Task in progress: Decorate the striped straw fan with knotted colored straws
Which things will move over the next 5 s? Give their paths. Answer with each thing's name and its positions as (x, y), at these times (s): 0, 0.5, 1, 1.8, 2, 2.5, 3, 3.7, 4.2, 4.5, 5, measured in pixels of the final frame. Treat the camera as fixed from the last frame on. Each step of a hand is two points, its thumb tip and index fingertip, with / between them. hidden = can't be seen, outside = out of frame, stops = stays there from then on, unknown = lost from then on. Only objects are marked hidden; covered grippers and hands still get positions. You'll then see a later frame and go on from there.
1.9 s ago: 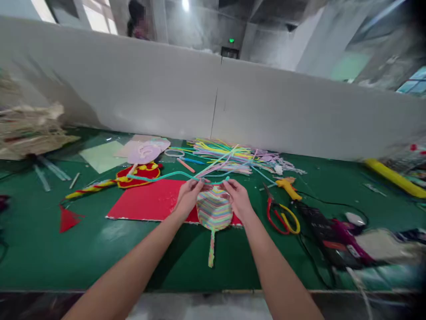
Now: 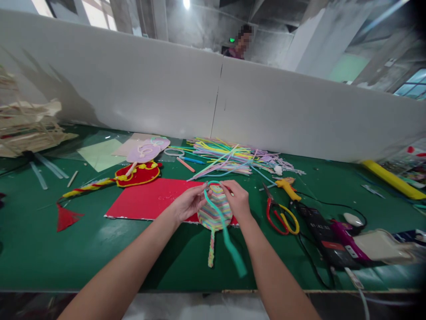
teal pipe cleaner straw: (218, 212) (195, 221) (214, 187) (175, 202) (176, 201) (176, 195) (177, 193) (193, 172) (202, 173) (238, 179) (235, 205)
left hand: (206, 186)/(208, 186) (206, 185)/(199, 195) (215, 193)/(214, 195) (213, 195)/(213, 196) (212, 196)/(212, 199) (211, 195)/(211, 199) (212, 196)/(213, 199) (208, 186)/(210, 182) (206, 185)/(204, 184) (206, 181)/(210, 185) (206, 188)/(208, 182)
right hand: (224, 187)/(218, 185) (220, 188)/(214, 186) (217, 188)/(214, 188) (219, 191)/(218, 194) (218, 191)/(218, 195) (217, 190)/(216, 195) (217, 191)/(217, 195) (220, 188)/(218, 192) (216, 191)/(213, 193) (215, 192)/(211, 193) (217, 190)/(213, 189)

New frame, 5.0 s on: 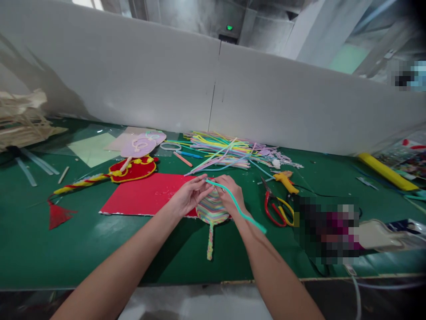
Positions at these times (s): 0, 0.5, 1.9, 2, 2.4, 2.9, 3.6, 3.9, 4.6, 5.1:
teal pipe cleaner straw: (234, 199) (189, 222) (188, 216) (211, 184) (168, 207) (169, 203) (163, 207) (160, 203) (169, 190) (200, 188)
left hand: (204, 183)/(206, 176) (205, 183)/(207, 184) (214, 189)/(212, 197) (213, 189)/(211, 197) (212, 190)/(210, 192) (209, 188)/(208, 192) (209, 188)/(210, 192) (208, 192)/(210, 196) (208, 188)/(209, 192) (201, 186)/(193, 195)
right hand: (215, 185)/(211, 184) (219, 182)/(213, 181) (215, 182)/(212, 186) (214, 183)/(212, 186) (215, 183)/(214, 188) (214, 184)/(214, 190) (213, 186)/(212, 189) (212, 191)/(211, 194) (213, 188)/(212, 192) (216, 186)/(214, 191)

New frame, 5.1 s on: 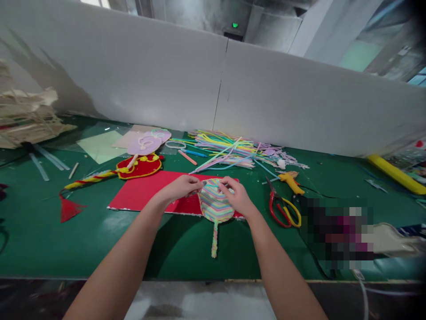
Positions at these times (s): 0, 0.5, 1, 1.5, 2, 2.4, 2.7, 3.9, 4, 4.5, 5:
teal pipe cleaner straw: (206, 186) (180, 207) (193, 205) (219, 182) (219, 185) (220, 184) (208, 216) (198, 211) (208, 215) (209, 214) (200, 211)
left hand: (206, 184)/(198, 192) (207, 186)/(207, 190) (216, 178)/(214, 181) (221, 187)/(218, 190) (218, 183)/(215, 190) (219, 187)/(216, 191) (218, 182)/(216, 190) (216, 182)/(215, 186) (216, 182)/(215, 187) (216, 184)/(216, 188) (214, 179)/(214, 187)

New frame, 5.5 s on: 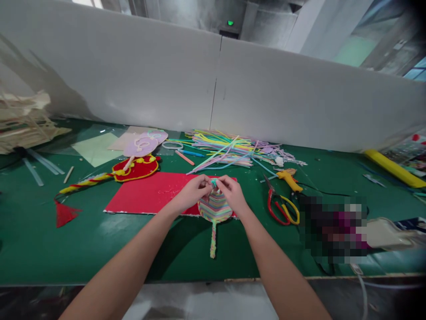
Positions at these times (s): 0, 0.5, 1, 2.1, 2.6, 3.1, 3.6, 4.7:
teal pipe cleaner straw: (214, 183) (214, 186) (213, 187) (214, 187) (211, 189) (210, 188) (201, 167) (186, 195)
left hand: (214, 188)/(212, 187) (212, 187)/(213, 189) (210, 187)/(210, 190) (212, 186)/(212, 191) (210, 185)/(210, 192) (210, 185)/(210, 191) (202, 174)/(204, 176) (203, 181)/(206, 179)
right hand: (217, 182)/(215, 186) (217, 182)/(217, 188) (216, 184)/(214, 190) (214, 189)/(212, 190) (214, 188)/(212, 193) (214, 190)/(212, 195) (222, 179)/(220, 182) (216, 184)/(212, 181)

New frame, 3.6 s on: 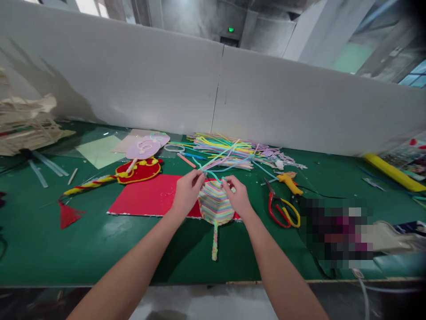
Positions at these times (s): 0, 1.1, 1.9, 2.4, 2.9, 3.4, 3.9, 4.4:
teal pipe cleaner straw: (204, 170) (188, 197) (193, 217) (216, 186) (217, 187) (223, 216) (217, 221) (222, 217)
left hand: (205, 176)/(207, 178) (206, 183)/(209, 181) (216, 185)/(213, 183) (215, 189)/(215, 186) (213, 185)/(215, 187) (213, 191)/(214, 193) (214, 189)/(214, 192) (212, 185)/(211, 188)
right hand: (225, 182)/(222, 184) (218, 186)/(214, 184) (218, 184)/(213, 184) (219, 185)/(216, 188) (220, 185)/(217, 187) (218, 189)/(214, 191) (218, 189)/(216, 193) (219, 186)/(215, 190)

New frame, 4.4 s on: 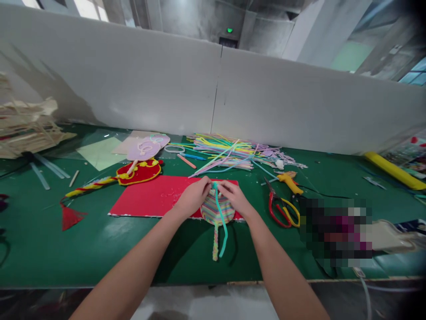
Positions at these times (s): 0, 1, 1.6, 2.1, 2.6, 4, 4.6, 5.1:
teal pipe cleaner straw: (222, 218) (227, 204) (214, 186) (216, 189) (216, 190) (242, 206) (238, 222) (247, 218)
left hand: (211, 186)/(211, 189) (211, 183)/(212, 190) (210, 185)/(212, 188) (213, 189)/(216, 191) (212, 192)/(218, 186) (213, 192)/(215, 195) (211, 198)/(214, 202) (215, 199)/(214, 203)
right hand: (219, 186)/(215, 190) (217, 189)/(214, 186) (218, 188)/(216, 187) (218, 187)/(218, 189) (218, 188)/(218, 190) (219, 188)/(217, 192) (218, 196)/(213, 198) (219, 198)/(215, 201)

